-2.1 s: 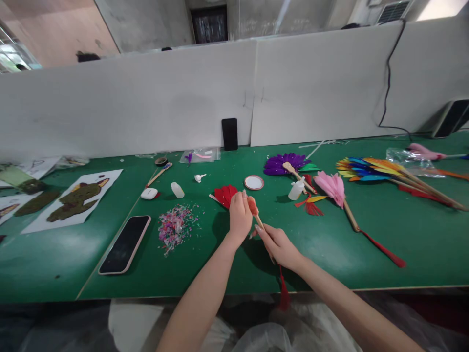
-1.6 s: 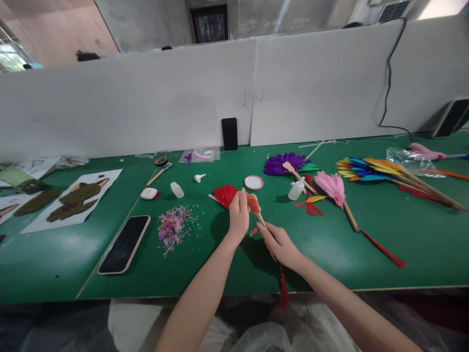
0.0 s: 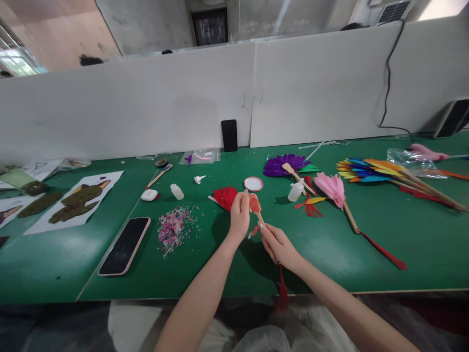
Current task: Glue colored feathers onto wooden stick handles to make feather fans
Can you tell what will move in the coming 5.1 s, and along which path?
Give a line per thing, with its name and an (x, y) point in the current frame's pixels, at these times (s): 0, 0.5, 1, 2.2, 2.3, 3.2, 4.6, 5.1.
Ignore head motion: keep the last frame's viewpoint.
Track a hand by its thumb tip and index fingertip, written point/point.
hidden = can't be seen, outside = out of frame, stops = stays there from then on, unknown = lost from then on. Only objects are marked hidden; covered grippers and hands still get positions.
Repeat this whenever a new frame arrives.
wooden fan handle with orange tip and red tassel: (262, 223) (259, 222) (309, 287) outside outside hidden outside hidden
left hand: (247, 193)/(253, 200) (248, 192)/(253, 197) (275, 240)/(270, 247) (289, 299)/(277, 307) (295, 309)/(283, 316) outside outside unknown
right hand: (260, 225)/(252, 236) (256, 222)/(250, 233) (310, 299)/(303, 317) outside outside unknown

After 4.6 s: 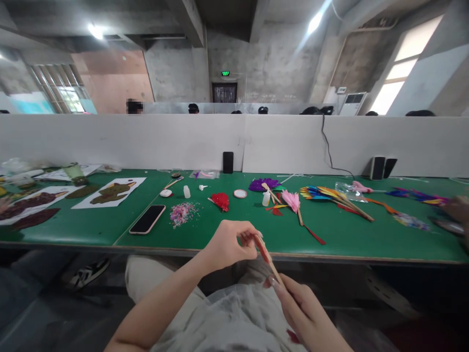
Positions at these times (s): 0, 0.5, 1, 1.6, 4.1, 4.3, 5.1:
wooden fan handle with orange tip and red tassel: (273, 270) (274, 270) (277, 277) (279, 275) (270, 274) (269, 273) (255, 275)
left hand: (248, 246)/(260, 241) (251, 247)/(262, 243) (252, 252)/(262, 251) (254, 247)/(262, 248) (244, 241)/(259, 232) (254, 242)/(257, 232) (247, 265)/(237, 279)
right hand: (276, 289)/(266, 281) (274, 284)/(263, 286) (284, 296)/(272, 288) (284, 295)/(273, 286) unknown

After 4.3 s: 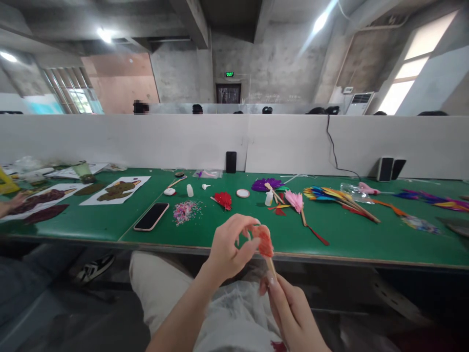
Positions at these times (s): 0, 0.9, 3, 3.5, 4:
wooden fan handle with orange tip and red tassel: (271, 269) (257, 271) (264, 265) stops
left hand: (256, 237)/(259, 228) (248, 260)/(239, 275) (254, 226)/(260, 241) (248, 223)/(261, 236) (251, 228)/(260, 220)
right hand: (273, 288)/(260, 294) (263, 268)/(262, 290) unknown

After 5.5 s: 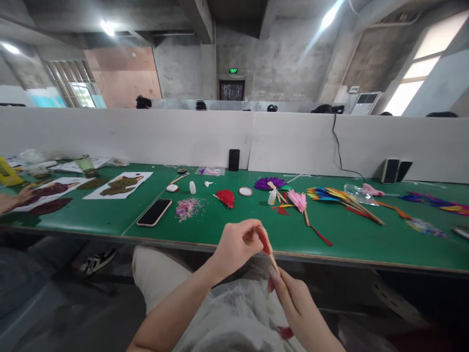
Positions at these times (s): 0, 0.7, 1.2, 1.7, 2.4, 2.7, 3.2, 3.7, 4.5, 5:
wooden fan handle with orange tip and red tassel: (274, 263) (280, 265) (278, 266) (280, 269) (283, 265) (276, 264) (270, 261) (276, 260) (283, 253) (276, 256)
left hand: (257, 242)/(266, 246) (259, 231)/(267, 229) (258, 237)/(267, 237) (256, 241)/(267, 247) (261, 224)/(267, 229) (259, 226)/(257, 237) (252, 225)/(254, 237) (272, 273)/(257, 290) (182, 209)/(174, 200) (190, 217)/(186, 208)
right hand: (273, 274)/(269, 296) (277, 272)/(277, 299) (276, 274)/(275, 302) (280, 281)/(276, 293) (282, 271)/(284, 303) (273, 272)/(275, 302) (266, 269)/(265, 296) (274, 266)/(276, 292) (279, 255)/(279, 279) (274, 259)/(273, 284)

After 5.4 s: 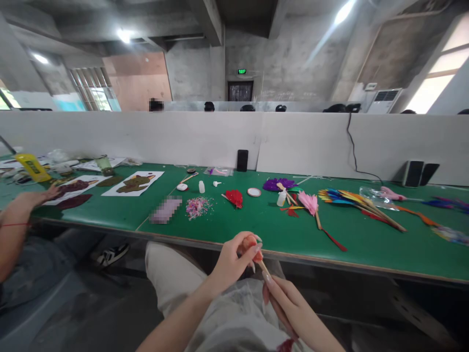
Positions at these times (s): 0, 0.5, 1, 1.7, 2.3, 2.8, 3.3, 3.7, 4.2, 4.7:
wooden fan handle with orange tip and red tassel: (265, 271) (259, 275) (267, 265) (261, 243) (260, 230) stops
left hand: (260, 247)/(260, 243) (248, 240)/(255, 252) (171, 227)/(154, 219) (170, 215)/(161, 207) (174, 213)/(166, 206) (176, 210)/(160, 201) (177, 205)/(168, 199) (177, 204)/(167, 198) (175, 206)/(165, 196) (170, 216)/(164, 209)
right hand: (265, 274)/(266, 305) (257, 275)/(251, 294) (265, 264)/(255, 264) (258, 237)/(251, 246) (256, 224)/(252, 232) (257, 221)/(256, 228) (258, 221)/(256, 228) (258, 223)/(257, 229) stops

